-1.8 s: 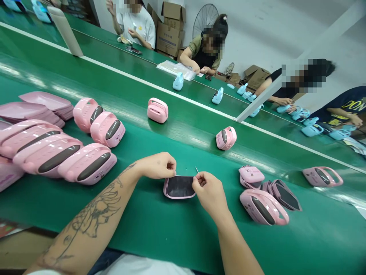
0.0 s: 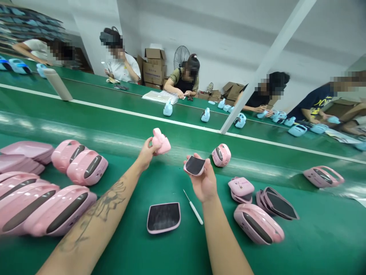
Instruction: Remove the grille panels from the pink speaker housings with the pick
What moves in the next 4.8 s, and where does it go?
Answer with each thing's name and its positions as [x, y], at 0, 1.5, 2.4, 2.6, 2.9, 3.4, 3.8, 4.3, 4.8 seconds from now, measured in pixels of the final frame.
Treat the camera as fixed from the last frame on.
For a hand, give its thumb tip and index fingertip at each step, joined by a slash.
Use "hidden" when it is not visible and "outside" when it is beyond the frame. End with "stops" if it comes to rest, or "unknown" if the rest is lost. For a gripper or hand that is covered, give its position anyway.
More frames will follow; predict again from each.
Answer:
pink speaker housing with handle: [161, 142] [158, 177] [158, 188] [161, 187] [164, 186] [162, 186] [166, 189] [163, 191] [160, 190]
pink grille panel with black lining: [195, 165] [170, 178] [170, 191] [168, 192] [170, 191] [169, 191] [169, 196] [170, 197] [173, 193]
left hand: [163, 142]/[159, 137] [171, 185]/[160, 159] [169, 184]/[171, 171] [170, 183]/[169, 170] [168, 182]/[166, 167] [171, 186]/[165, 165] [168, 190]/[164, 168] [171, 192]/[168, 171] unknown
right hand: [208, 157]/[195, 156] [174, 179]/[175, 163] [162, 214]/[172, 169] [159, 216]/[170, 169] [161, 211]/[170, 169] [166, 210]/[171, 171] [163, 210]/[170, 173] [163, 215]/[171, 174] [167, 213]/[172, 171]

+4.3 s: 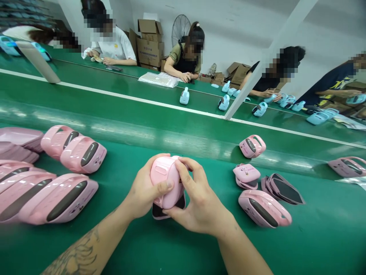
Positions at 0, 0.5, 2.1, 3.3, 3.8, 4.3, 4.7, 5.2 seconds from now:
pink speaker housing with handle: [167, 180] [156, 182] [154, 166] [148, 177] [153, 176] [153, 171] [153, 170] [180, 162]
pink grille panel with black lining: [174, 186] [164, 185] [162, 171] [144, 194] [150, 192] [153, 189] [152, 182] [191, 166]

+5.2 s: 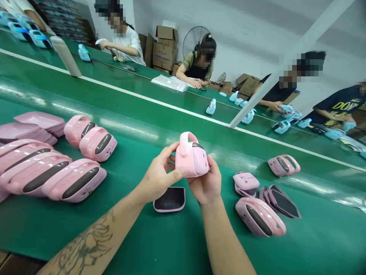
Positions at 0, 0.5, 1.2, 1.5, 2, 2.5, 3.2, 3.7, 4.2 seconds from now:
pink speaker housing with handle: [191, 157] [207, 139] [219, 150] stops
pink speaker housing with handle: [260, 217] [260, 217] [260, 217] [260, 217] [251, 219] [147, 261] [127, 248] [129, 250] [132, 251]
pink grille panel with black lining: [200, 161] [201, 141] [214, 150] stops
white-handled pick: hidden [194, 197] [195, 189] [218, 188] [284, 241] [233, 242] [158, 243] [161, 249] [164, 248]
left hand: [188, 168]/[185, 142] [165, 169]/[167, 164] [162, 188]/[164, 186] [154, 179]/[156, 177] [169, 230]/[177, 207] [137, 252]/[166, 228] [106, 258]/[144, 220] [110, 259]/[145, 223] [116, 263]/[144, 221]
right hand: [205, 152]/[192, 149] [205, 140]/[214, 139] [196, 193]/[197, 186] [221, 193]/[216, 189] [267, 226]/[257, 214] [190, 243]/[178, 215] [177, 252]/[158, 241] [176, 260]/[159, 256] [182, 262]/[166, 250]

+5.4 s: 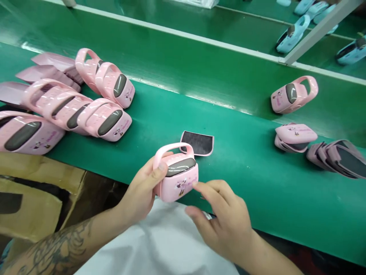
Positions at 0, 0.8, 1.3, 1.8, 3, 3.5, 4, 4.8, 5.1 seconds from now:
pink speaker housing with handle: [177, 173] [175, 198] [167, 202] [172, 210] [176, 236] [178, 219] [182, 203] [188, 192] [186, 190]
left hand: [167, 158]/[177, 155] [178, 174]/[185, 181] [183, 178]/[180, 188] unknown
right hand: [193, 203]/[193, 184] [205, 188]/[207, 172] [196, 204]/[196, 169] [169, 250]/[176, 195] [175, 239]/[185, 238] [189, 243]/[187, 205] [180, 231]/[202, 181] [185, 224]/[205, 169] [183, 224]/[203, 168]

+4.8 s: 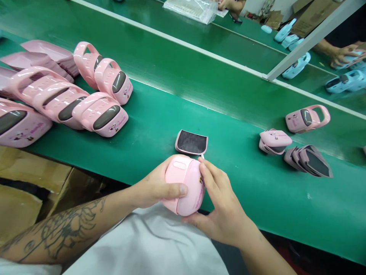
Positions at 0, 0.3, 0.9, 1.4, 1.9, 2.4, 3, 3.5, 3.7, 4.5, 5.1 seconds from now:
pink speaker housing with handle: [184, 185] [182, 183] [184, 180] [184, 180] [183, 185] [181, 185] [181, 187] [180, 188] [179, 188] [183, 184] [172, 164]
left hand: [190, 191]/[198, 168] [191, 189]/[197, 165] [194, 186]/[195, 164] [197, 184]/[195, 162] [197, 188]/[189, 159] [197, 191]/[188, 159] [196, 202]/[185, 161] [195, 198]/[187, 162] [194, 197]/[187, 163] [200, 182]/[190, 161] [181, 192]/[172, 136]
right hand: [180, 217]/[201, 164] [178, 217]/[199, 162] [177, 213]/[199, 157] [176, 215]/[198, 157] [173, 217]/[197, 166] [173, 215]/[194, 168] [171, 221]/[191, 174] [171, 217]/[189, 175] [170, 222]/[188, 175] [172, 217]/[194, 163] [196, 209]/[214, 151]

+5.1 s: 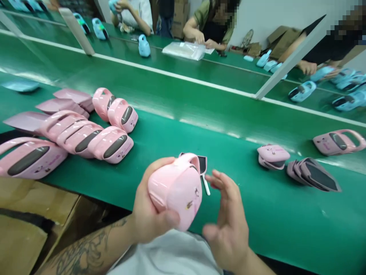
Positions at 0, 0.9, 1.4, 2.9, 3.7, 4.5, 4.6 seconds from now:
pink speaker housing with handle: [176, 191] [196, 181] [201, 185] [196, 186] [194, 188] [199, 180] [200, 181]
left hand: [184, 219]/[175, 163] [192, 192]/[186, 157] [193, 198]/[189, 158] [179, 192]/[186, 172] [174, 195]/[180, 166] [178, 189]/[184, 158] [182, 197]/[185, 157]
right hand: [201, 237]/[213, 176] [209, 200]/[204, 169] [211, 207]/[211, 170] [209, 219]/[208, 175] [210, 217]/[207, 173] [210, 206]/[208, 165] [212, 208]/[209, 164]

